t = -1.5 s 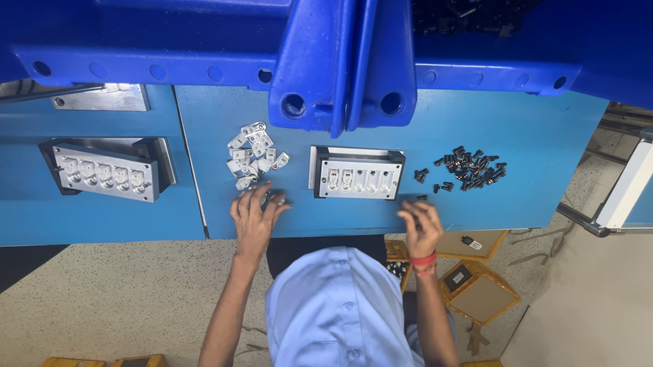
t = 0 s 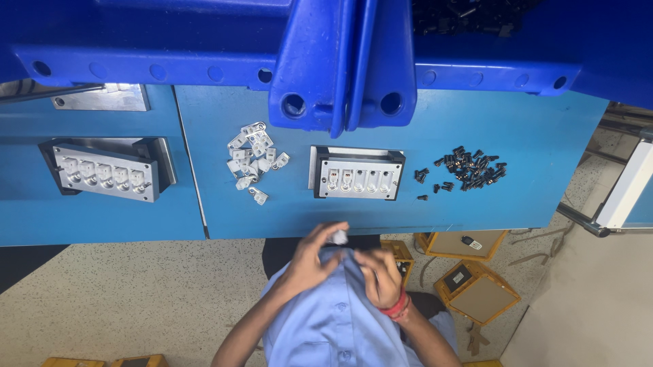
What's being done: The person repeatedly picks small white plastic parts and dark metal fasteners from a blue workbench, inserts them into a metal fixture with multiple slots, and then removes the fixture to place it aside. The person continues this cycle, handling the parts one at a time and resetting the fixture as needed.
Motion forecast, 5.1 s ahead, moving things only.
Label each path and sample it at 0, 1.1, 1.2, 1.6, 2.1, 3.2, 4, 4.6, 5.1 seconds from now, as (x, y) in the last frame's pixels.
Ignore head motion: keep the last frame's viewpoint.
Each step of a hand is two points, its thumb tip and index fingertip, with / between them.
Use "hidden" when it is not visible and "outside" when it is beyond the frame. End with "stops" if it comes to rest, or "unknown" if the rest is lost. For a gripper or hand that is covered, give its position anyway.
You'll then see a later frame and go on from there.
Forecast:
small white plastic part: (340, 238) (362, 181) stops
small white plastic part: (259, 196) (326, 232) (333, 232) (332, 245) (332, 241) (374, 182) stops
small white plastic part: hidden hidden hidden hidden hidden (301, 194) (339, 241) (335, 244) (372, 242)
pile of white plastic parts: (253, 155) (253, 155) (253, 155) (253, 155) (253, 155) (272, 184) stops
thin black hand tool: (374, 275) (417, 219) (399, 246) (365, 250) (349, 259) (429, 208) (367, 256) (357, 273) (387, 249)
small black fastener: (421, 197) (402, 207) (376, 237) (341, 242) hidden hidden hidden hidden hidden
left hand: (344, 255)/(346, 224) (328, 233)/(325, 225) (332, 235)/(333, 224) (334, 249)/(340, 235) (336, 246)/(340, 230) (307, 203)/(295, 178) (341, 246)/(345, 233) (337, 248)/(343, 232) (361, 268)/(361, 228)
right hand: (361, 261)/(360, 250) (401, 208)/(404, 206) (378, 241)/(379, 238) (348, 244)/(351, 237) (352, 275)/(349, 265) (414, 195)/(420, 189) (353, 259)/(357, 249) (352, 287)/(351, 276) (363, 250)/(376, 231)

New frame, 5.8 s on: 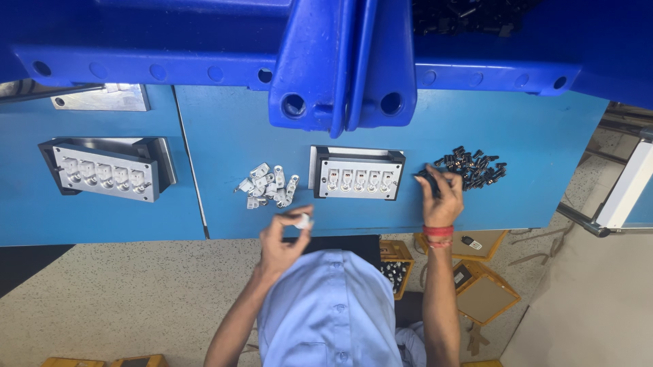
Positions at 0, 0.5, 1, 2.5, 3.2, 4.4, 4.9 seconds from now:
five-slot metal fixture plate: (359, 179) (359, 179) (359, 179) (161, 225) (27, 181) stops
small white plastic part: (303, 221) (337, 231) (355, 245) (331, 213) stops
thin black hand tool: (433, 185) (421, 202) hidden (427, 192) (423, 192) hidden (438, 114)
left hand: (308, 223)/(299, 217) (343, 236)/(344, 221) (358, 251)/(361, 234) (168, 245)/(181, 255) (28, 196)/(43, 192) (573, 114)/(574, 98) (352, 236)/(360, 229)
right hand: (420, 176)/(431, 169) (402, 194)/(410, 190) (351, 247)/(366, 239) (417, 188)/(429, 177) (415, 189)/(429, 179) (404, 115)/(398, 107) (419, 119)/(422, 108)

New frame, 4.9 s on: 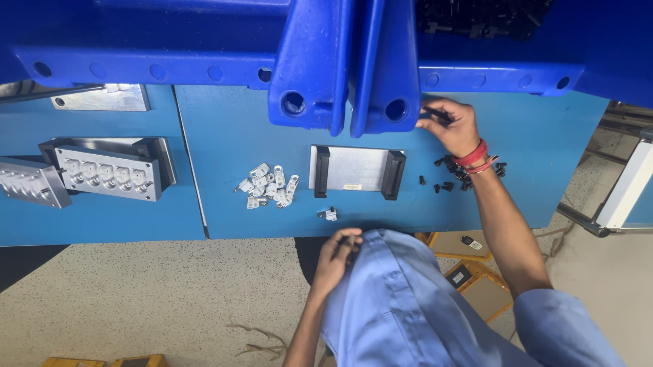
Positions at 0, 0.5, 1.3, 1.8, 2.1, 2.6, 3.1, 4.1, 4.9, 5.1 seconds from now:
thin black hand tool: (439, 115) (418, 170) (387, 252) (416, 224) (429, 150) hidden hidden hidden (365, 252) (368, 251)
small black fastener: hidden hidden (366, 247) (395, 230) (403, 203) stops
left hand: (352, 238)/(360, 231) (344, 244)/(350, 231) (365, 248)/(369, 245) (393, 231)/(392, 237) (370, 237)/(378, 225) (352, 242)/(356, 236) (360, 252)/(359, 250) (357, 254)/(358, 247) (335, 238)/(341, 232) (345, 244)/(349, 233)
right hand: (419, 120)/(422, 109) (379, 229)/(375, 220) (372, 255)/(373, 241) (396, 232)/(403, 221) (404, 150)/(410, 139) (387, 205)/(387, 204) (359, 263)/(363, 255) (362, 124)/(369, 114) (348, 249)/(347, 243) (351, 247)/(355, 239)

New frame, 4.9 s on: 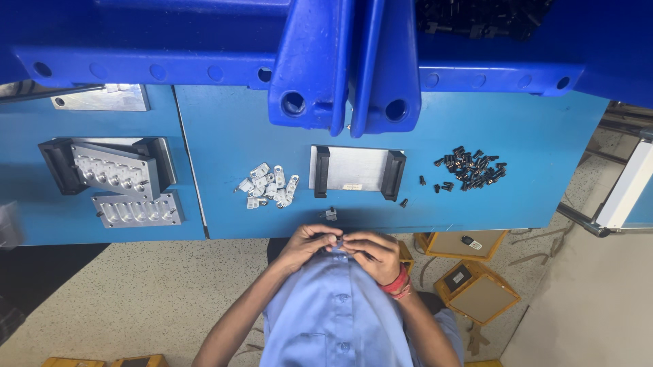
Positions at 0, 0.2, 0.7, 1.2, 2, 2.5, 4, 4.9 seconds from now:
thin black hand tool: (365, 252) (369, 251) (427, 205) hidden hidden hidden hidden (389, 153)
small black fastener: (340, 240) (347, 240) (408, 195) (418, 188) stops
small black fastener: hidden hidden hidden hidden hidden hidden (342, 232) (390, 210)
left hand: (336, 238)/(342, 232) (345, 244)/(349, 233) (353, 232)/(365, 226) (337, 240)/(344, 230) (361, 246)/(357, 239) (350, 242)/(355, 232) (335, 232)/(337, 237) (356, 251)/(363, 241)
right hand: (349, 250)/(348, 243) (352, 248)/(356, 239) (402, 201)/(409, 190) (355, 164)/(357, 161) (359, 242)/(363, 227) (356, 120)/(362, 110) (358, 239)/(355, 233) (374, 154)/(384, 145)

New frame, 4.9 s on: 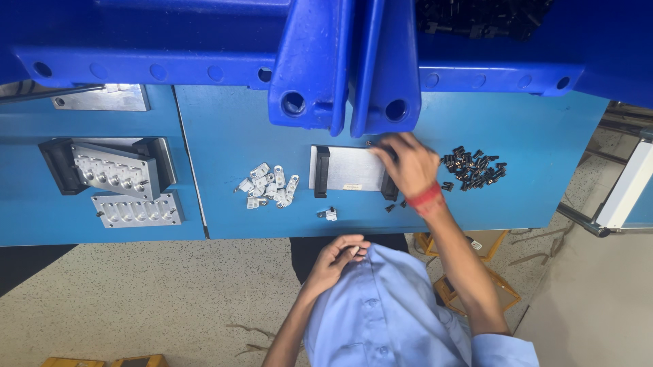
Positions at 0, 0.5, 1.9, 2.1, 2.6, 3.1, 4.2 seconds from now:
thin black hand tool: (388, 151) (371, 143) hidden hidden hidden (368, 265) hidden
small black fastener: hidden hidden hidden hidden (340, 243) (357, 246) hidden
left hand: (355, 249)/(362, 239) (320, 247)/(323, 239) (338, 230)/(348, 228) (336, 241)/(346, 234) (336, 247)/(341, 240) (354, 252)/(356, 245) (328, 258)/(328, 249)
right hand: (372, 151)/(382, 143) (353, 152)/(364, 141) (367, 229)/(372, 206) (379, 147)/(385, 135) (350, 251)/(344, 237) (364, 254)/(361, 247) (382, 109)/(376, 102)

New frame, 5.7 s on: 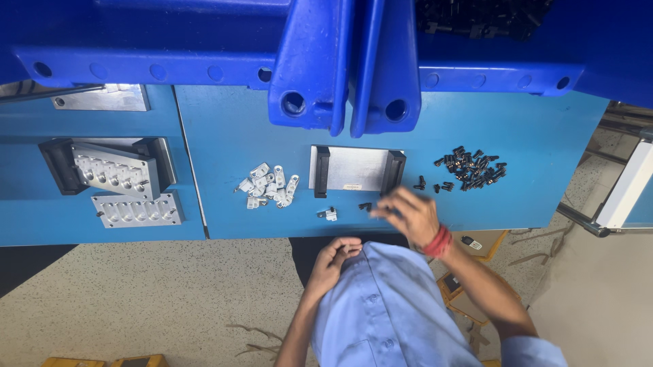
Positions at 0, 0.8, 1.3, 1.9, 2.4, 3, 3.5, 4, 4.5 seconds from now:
small black fastener: hidden (328, 252) (357, 248) (381, 202) (349, 194) stops
small black fastener: hidden hidden hidden hidden hidden (348, 245) (381, 213) stops
left hand: (350, 245)/(359, 241) (329, 251)/(333, 250) (357, 244)/(361, 247) (339, 248)/(349, 242) (316, 251)/(319, 234) (346, 250)/(350, 245) (355, 230)/(354, 221) (311, 259)/(304, 247) (292, 258)/(288, 253)
right hand: (373, 213)/(380, 201) (333, 260)/(333, 248) (359, 259)/(364, 247) (384, 211)/(381, 199) (350, 133)/(348, 128) (353, 253)/(355, 245) (378, 229)/(382, 211) (334, 143)/(337, 133) (305, 268)/(300, 256)

